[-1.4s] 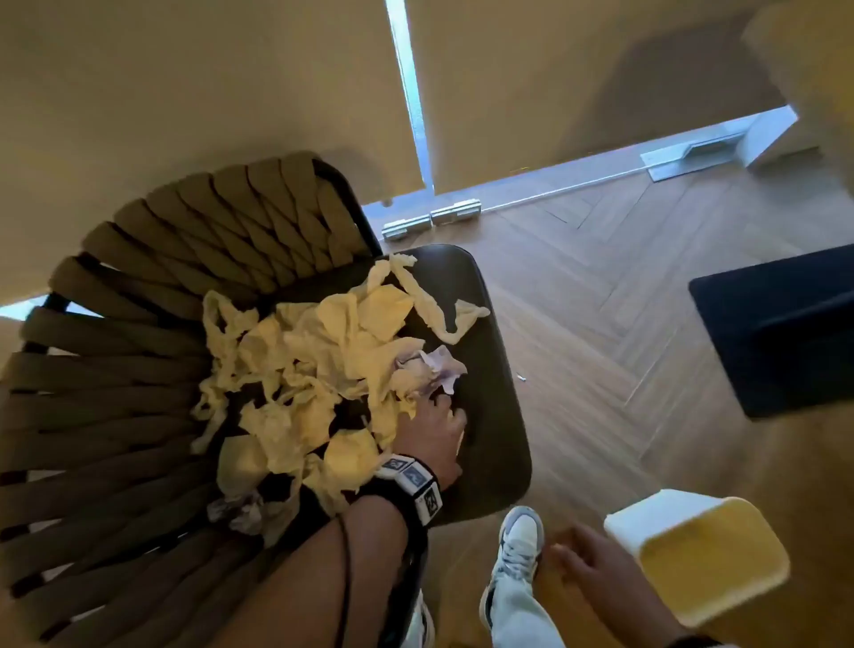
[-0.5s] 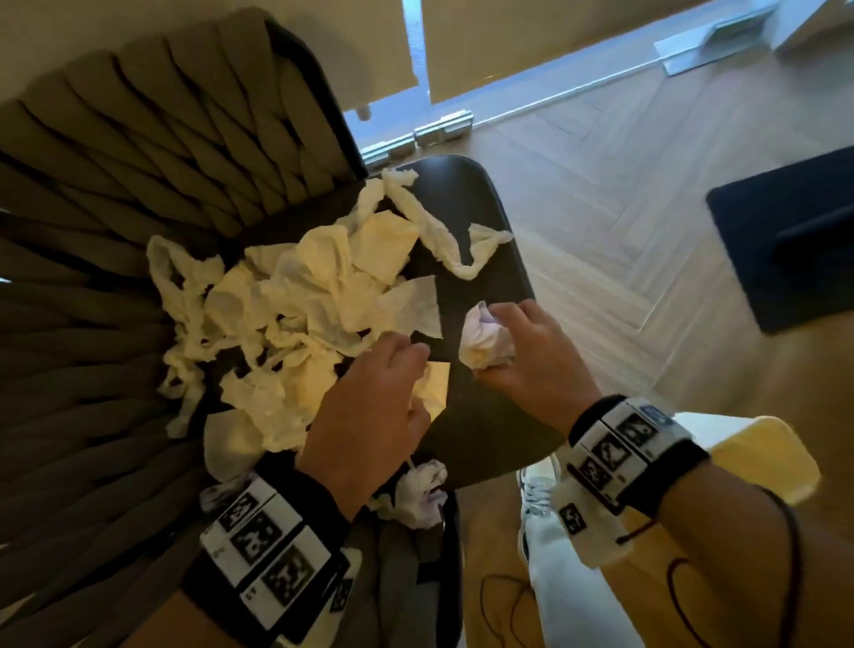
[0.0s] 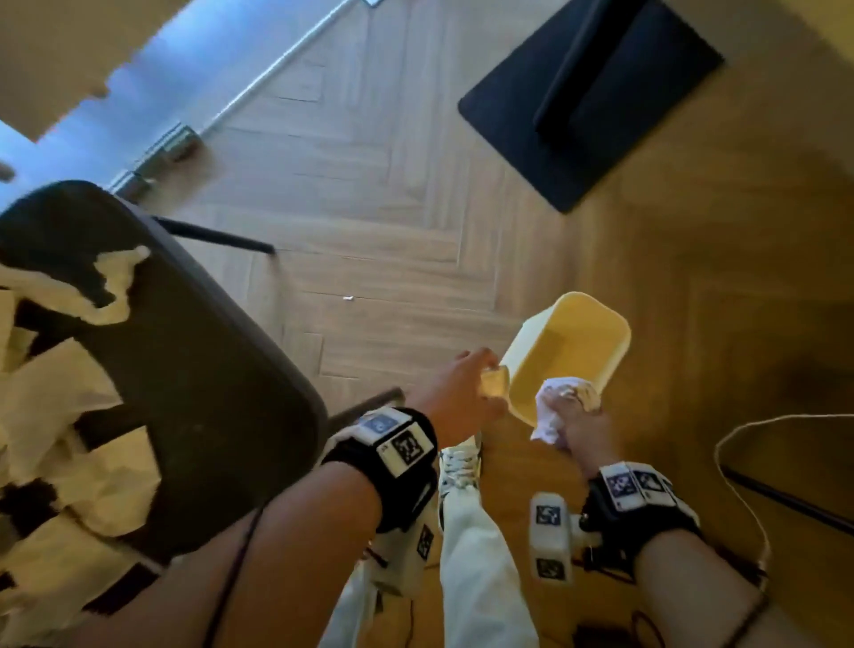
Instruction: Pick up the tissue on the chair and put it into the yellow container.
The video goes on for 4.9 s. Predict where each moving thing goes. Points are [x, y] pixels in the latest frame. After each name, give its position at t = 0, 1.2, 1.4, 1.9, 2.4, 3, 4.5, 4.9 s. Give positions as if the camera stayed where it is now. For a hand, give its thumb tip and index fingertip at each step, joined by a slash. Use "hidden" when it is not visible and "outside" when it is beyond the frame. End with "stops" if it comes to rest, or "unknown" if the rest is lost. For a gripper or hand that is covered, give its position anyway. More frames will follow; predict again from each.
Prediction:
crumpled white paper ball: [563, 405] [457, 382] hidden hidden hidden hidden hidden hidden
flat folded napkin: outside outside outside outside outside [45, 376] [549, 334] hidden
left hand: [505, 405]/[499, 366] [152, 510]/[125, 436] [163, 525]/[127, 429] [109, 515]/[112, 448] [41, 510]/[48, 448] [21, 493]/[39, 419] [438, 354]/[441, 355] outside
right hand: [537, 393]/[558, 406] [190, 440]/[198, 427] [164, 442]/[167, 424] [13, 419]/outside outside [82, 383]/[68, 403] [448, 351]/[445, 342] [125, 359]/[57, 282]

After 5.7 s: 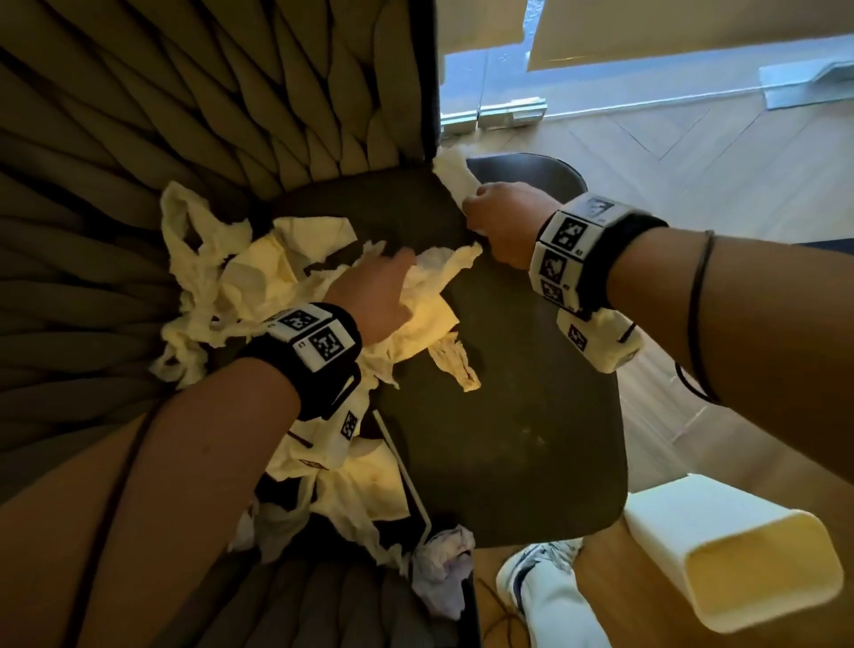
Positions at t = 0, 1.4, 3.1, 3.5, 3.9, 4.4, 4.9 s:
large bunch of tissues: [407, 305] [349, 314] [833, 599] [754, 558] stops
crumpled white paper ball: [443, 568] [434, 572] [819, 646] hidden hidden hidden hidden
left hand: [407, 308]/[410, 263] [339, 322]/[322, 276] [850, 618]/[850, 599] [744, 615]/[742, 564] [748, 541]/[749, 537] [766, 539]/[753, 518] [799, 540]/[786, 542]
right hand: [488, 240]/[474, 211] [440, 598]/[430, 518] [802, 643]/[784, 634] [801, 608]/[784, 592] [759, 572]/[745, 548] outside/[735, 647] [792, 594]/[782, 590]

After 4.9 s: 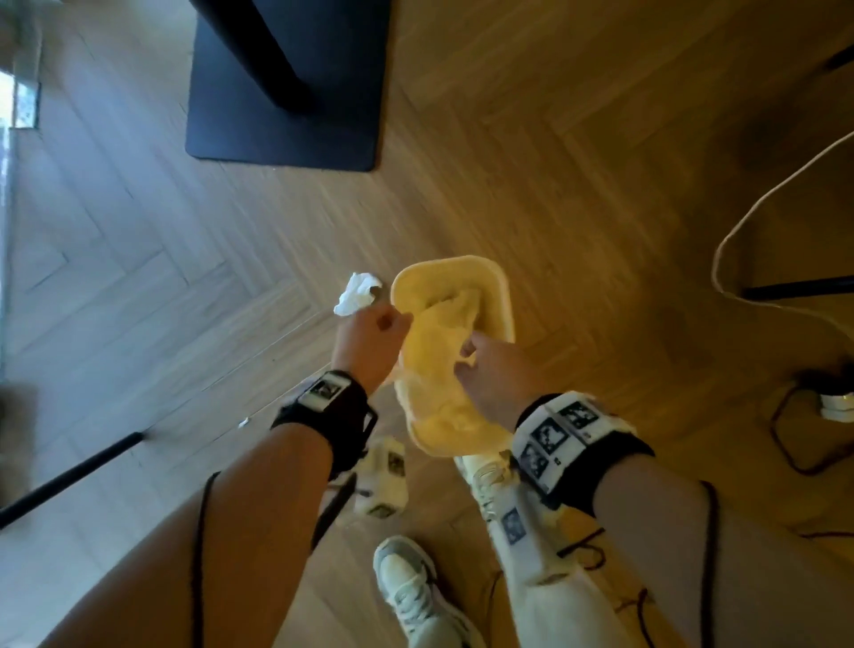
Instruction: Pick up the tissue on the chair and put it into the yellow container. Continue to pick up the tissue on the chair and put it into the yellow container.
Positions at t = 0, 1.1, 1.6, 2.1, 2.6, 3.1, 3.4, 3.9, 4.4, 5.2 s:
small crumpled tissue: [358, 293] [377, 291] hidden hidden hidden hidden hidden hidden hidden hidden
bunch of crumpled tissues: hidden hidden hidden hidden hidden outside outside outside outside [241, 509]
left hand: [414, 316]/[412, 334] [362, 294]/[365, 290] [419, 390]/[385, 352] [481, 406]/[463, 382] outside outside outside outside outside outside
right hand: [461, 361]/[466, 360] [461, 342]/[460, 349] [500, 383]/[501, 388] [498, 389]/[501, 397] [186, 639]/[212, 618] outside outside outside outside [293, 493]/[311, 488]

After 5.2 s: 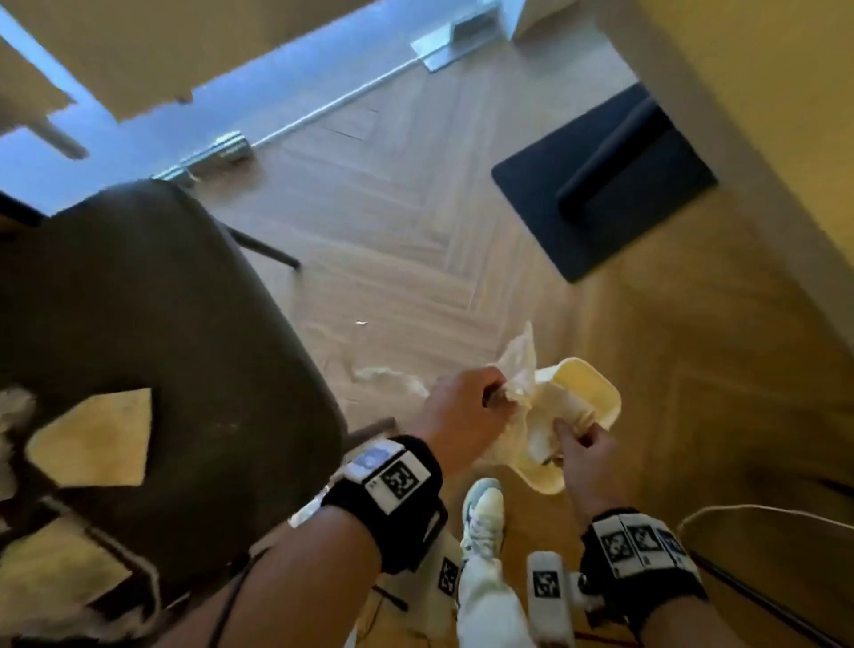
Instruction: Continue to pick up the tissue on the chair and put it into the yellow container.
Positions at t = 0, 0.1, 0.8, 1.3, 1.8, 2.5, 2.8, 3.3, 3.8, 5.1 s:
bunch of crumpled tissues: [534, 401] [571, 422] [557, 430] [573, 408] [573, 408] hidden hidden hidden hidden hidden
flat napkin with crumpled tissue: [96, 441] [96, 441] [96, 441] [96, 441] [96, 441] [93, 416] [56, 429] outside outside [626, 476]
long ragged looped tissue: outside outside outside outside outside outside outside outside outside [669, 467]
left hand: [516, 403]/[505, 410] [568, 419]/[558, 427] [541, 463]/[544, 441] [470, 446]/[475, 452] [445, 447]/[450, 450] [108, 432]/[48, 397] [52, 442]/[36, 419] outside outside [644, 465]/[622, 453]
right hand: [554, 416]/[552, 420] [591, 442]/[591, 449] [576, 440]/[579, 432] [532, 409]/[528, 424] [504, 411]/[502, 415] [97, 424]/[101, 397] outside outside outside [630, 494]/[625, 498]

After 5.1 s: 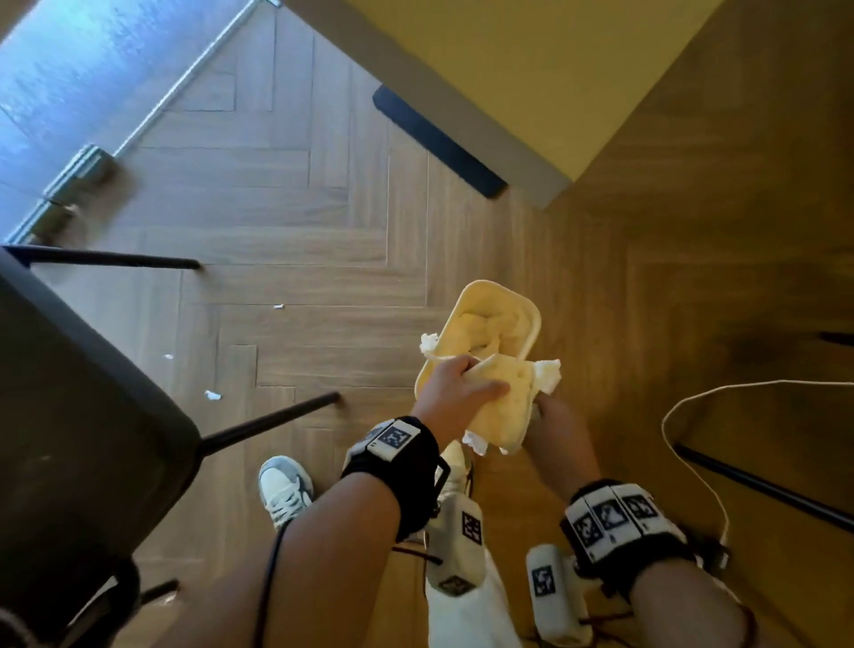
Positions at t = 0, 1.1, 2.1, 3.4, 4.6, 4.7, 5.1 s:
flat napkin with crumpled tissue: [500, 398] [473, 366] [473, 366] hidden hidden hidden hidden
long ragged looped tissue: [546, 375] [503, 351] [507, 373] hidden hidden hidden hidden
left hand: [511, 382]/[496, 373] [419, 351]/[420, 340] [379, 406]/[382, 414] outside outside outside outside
right hand: [516, 415]/[512, 421] [504, 362]/[495, 345] [431, 414]/[433, 416] outside outside outside outside

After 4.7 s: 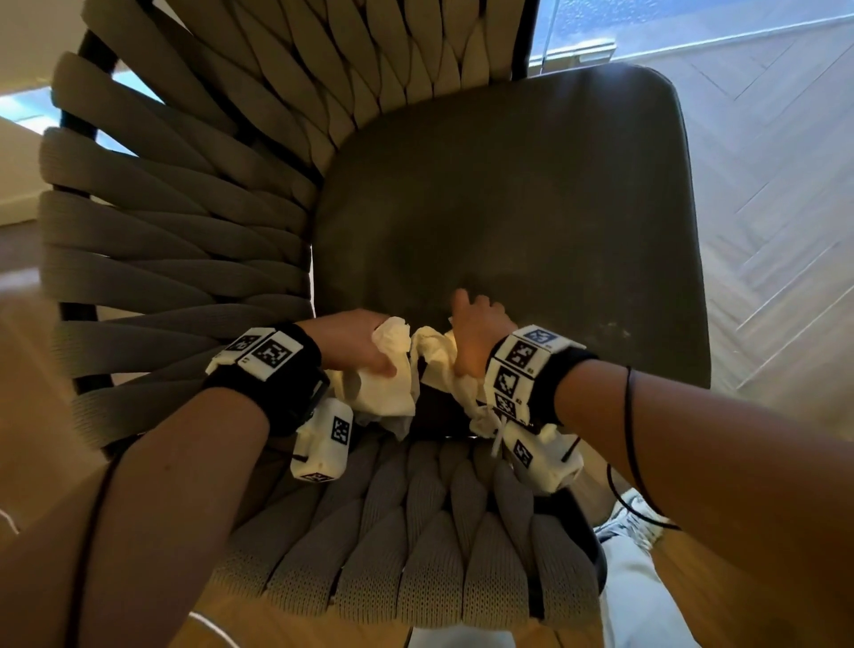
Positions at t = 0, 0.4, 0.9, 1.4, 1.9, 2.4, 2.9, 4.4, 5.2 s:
smooth rounded napkin: [384, 374] [417, 383] [457, 320] [750, 363] outside outside outside outside hidden
creased napkin with twisted tail: [444, 363] [477, 382] [528, 324] [697, 408] outside outside hidden hidden hidden
bent white straw: [498, 376] [498, 376] [498, 376] [498, 376] [498, 376] [498, 376] [498, 376] [498, 376] [476, 365]
crumpled printed paper ball: [354, 388] [354, 388] [354, 388] [354, 388] [354, 388] hidden hidden hidden [387, 395]
left hand: [397, 374]/[404, 350] [428, 383]/[436, 364] [475, 308]/[482, 286] [780, 323]/[781, 307] outside outside [832, 519]/[839, 484] [801, 481]/[800, 483] [432, 423]/[381, 397]
right hand: [454, 356]/[460, 307] [457, 369]/[462, 330] [521, 306]/[526, 272] [755, 297]/[707, 302] outside outside outside [847, 496]/[839, 482] [478, 388]/[494, 366]

